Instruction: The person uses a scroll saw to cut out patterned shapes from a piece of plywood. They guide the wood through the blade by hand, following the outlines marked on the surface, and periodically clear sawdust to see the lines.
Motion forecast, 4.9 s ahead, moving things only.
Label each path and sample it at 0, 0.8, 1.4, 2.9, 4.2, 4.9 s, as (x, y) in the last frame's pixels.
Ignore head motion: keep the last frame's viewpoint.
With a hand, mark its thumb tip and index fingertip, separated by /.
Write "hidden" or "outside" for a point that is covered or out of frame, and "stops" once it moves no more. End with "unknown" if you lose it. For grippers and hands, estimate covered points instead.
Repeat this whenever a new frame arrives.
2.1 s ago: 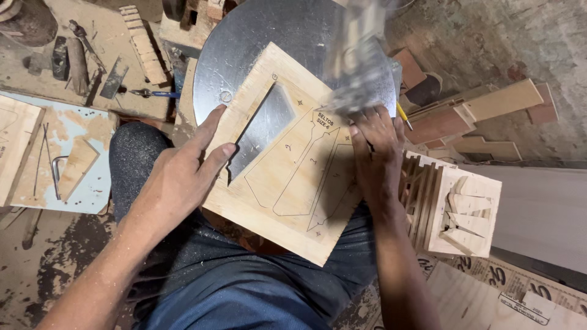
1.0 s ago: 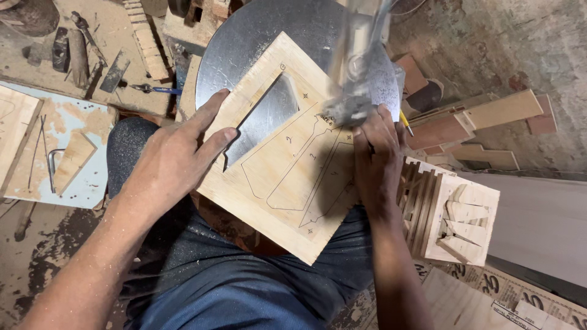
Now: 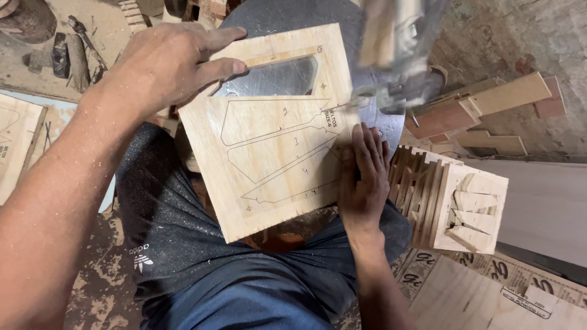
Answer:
plywood board with traced patterns: (283, 128) (294, 143) (317, 153) (294, 138) (309, 135) (312, 128)
left hand: (240, 70)/(239, 29) (245, 131)/(227, 70) (316, 244)/(302, 182) (236, 219)/(264, 137) (298, 228)/(285, 152) (308, 222)/(288, 152)
right hand: (349, 152)/(358, 128) (365, 130)/(368, 121) (368, 85)/(358, 90) (354, 130)/(357, 130) (365, 99)/(352, 94) (388, 68)/(364, 63)

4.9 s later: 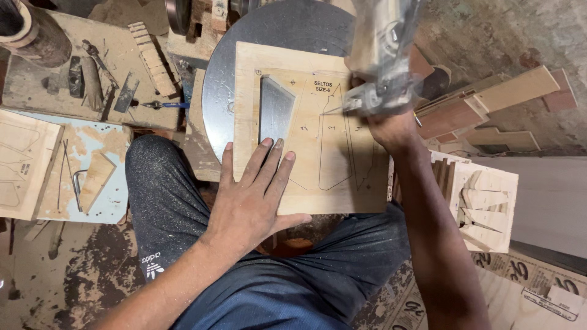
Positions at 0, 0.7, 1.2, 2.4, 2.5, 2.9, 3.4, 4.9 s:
plywood board with traced patterns: (312, 130) (311, 121) (313, 119) (309, 117) (309, 117) (312, 117) (314, 115) (326, 144)
left hand: (308, 222)/(286, 154) (308, 214)/(286, 145) (313, 210)/(289, 141) (312, 203)/(293, 138) (310, 205)/(294, 136) (311, 203)/(296, 135) (307, 205)/(295, 135) (227, 167)/(206, 133)
right hand: (387, 69)/(363, 66) (352, 75)/(353, 64) (386, 59)/(376, 44) (362, 61)/(356, 49) (370, 59)/(371, 40) (364, 66)/(358, 59) (369, 64)/(370, 47) (290, 216)/(251, 205)

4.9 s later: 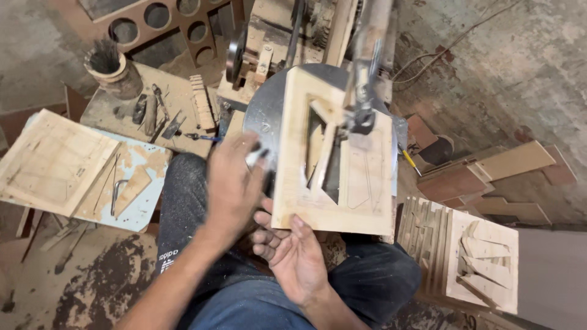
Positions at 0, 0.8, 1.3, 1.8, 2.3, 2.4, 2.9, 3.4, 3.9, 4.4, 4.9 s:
plywood board with traced patterns: (335, 160) (333, 166) (324, 178) (325, 171) (316, 160) (316, 160) (316, 160) (316, 160) (316, 160) (323, 173) (265, 170)
tapered plywood cutout piece: (319, 147) (138, 195) (126, 193) (126, 193) (126, 193) (126, 193) (126, 193) (126, 193) (126, 193) (126, 193) hidden
thin scroll saw blade: (341, 139) (341, 139) (345, 145) (349, 150) (348, 146) (348, 144) (349, 144) (346, 143) (355, 141) (329, 154) (321, 149)
left hand: (263, 161)/(254, 136) (138, 218)/(123, 196) (296, 145)/(292, 120) (346, 158)/(347, 156) (349, 152)/(347, 151) (349, 150)/(347, 151) (349, 150)/(345, 149) (348, 146)/(345, 146) (346, 147)/(353, 135) (289, 175)/(256, 136) (223, 146)/(214, 131)
right hand: (300, 216)/(270, 206) (304, 236)/(288, 226) (441, 64)/(432, 52) (351, 171)/(364, 147) (404, 59)/(424, 36) (388, 80)/(407, 58) (406, 84)/(451, 48) (402, 66)/(425, 33) (421, 47)/(403, 29) (402, 177)/(402, 154) (298, 170)/(267, 169)

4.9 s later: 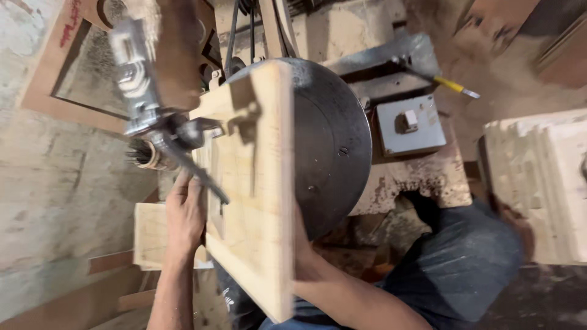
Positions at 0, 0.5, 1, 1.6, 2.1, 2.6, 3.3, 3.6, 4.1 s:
plywood board with traced patterns: (248, 183) (195, 160) (202, 135) (192, 132) (203, 130) (224, 135) (282, 145) (288, 160) (235, 154)
thin scroll saw blade: (287, 148) (271, 147) (266, 131) (265, 125) (265, 128) (271, 125) (269, 141) (315, 134) (315, 134)
left hand: (199, 172)/(196, 156) (188, 167)/(201, 165) (189, 143)/(192, 124) (200, 148)/(205, 157) (206, 144)/(212, 147) (186, 131)/(171, 104) (207, 140)/(197, 136) (226, 142)/(202, 116) (320, 140)/(310, 82)
right hand: (272, 179)/(239, 187) (254, 152)/(244, 157) (254, 135)/(236, 138) (260, 126)/(242, 128) (262, 133)/(245, 135) (264, 150)/(246, 134) (327, 163)/(291, 164) (385, 199)/(389, 159) (228, 31)/outside

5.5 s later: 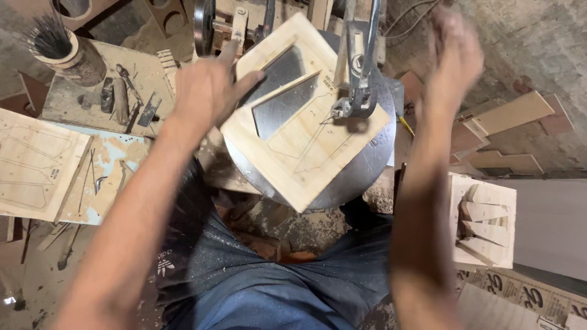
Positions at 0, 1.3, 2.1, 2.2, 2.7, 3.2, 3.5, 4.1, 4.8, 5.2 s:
plywood board with traced patterns: (301, 112) (299, 115) (305, 110) (305, 110) (303, 109) (303, 108) (299, 106) (295, 103) (294, 96) (296, 93)
left hand: (263, 78)/(235, 46) (253, 112)/(234, 83) (251, 114)/(231, 72) (250, 115)/(230, 73) (250, 113)/(230, 72) (249, 111)/(231, 69) (249, 110)/(231, 67) (246, 107)/(228, 65) (247, 102)/(227, 60) (250, 97)/(233, 53)
right hand: (458, 58)/(445, 50) (353, 157)/(369, 128) (346, 165)/(360, 141) (347, 164)/(360, 139) (347, 161)/(360, 137) (345, 160)/(359, 137) (343, 160)/(357, 137) (345, 155)/(356, 133) (346, 149)/(356, 132) (347, 147)/(357, 128)

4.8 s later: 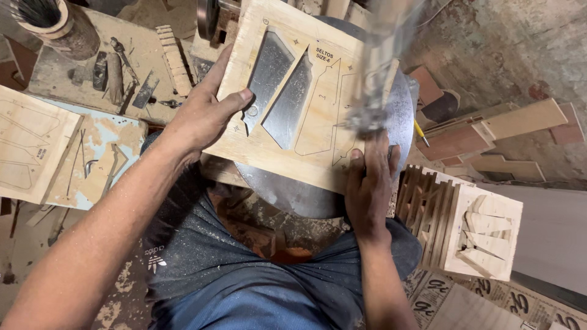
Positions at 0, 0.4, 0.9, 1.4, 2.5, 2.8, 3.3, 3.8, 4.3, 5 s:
plywood board with traced patterns: (305, 96) (307, 94) (306, 90) (305, 88) (304, 85) (289, 92) (281, 124) (280, 126) (279, 123) (279, 121)
left hand: (250, 96)/(230, 45) (254, 91)/(238, 38) (254, 87)/(237, 36) (252, 83)/(237, 31) (250, 82)/(230, 27) (238, 105)/(226, 82) (222, 115)/(197, 66) (230, 126)/(214, 80) (229, 123)/(213, 75) (233, 120)/(214, 72)
right hand: (356, 154)/(368, 136) (357, 152)/(370, 131) (359, 149)/(363, 148) (358, 148)/(363, 141) (359, 142)/(363, 131) (361, 138)/(372, 116) (357, 112)/(390, 80) (346, 164)/(366, 137) (345, 159)/(365, 131) (345, 157)/(361, 135)

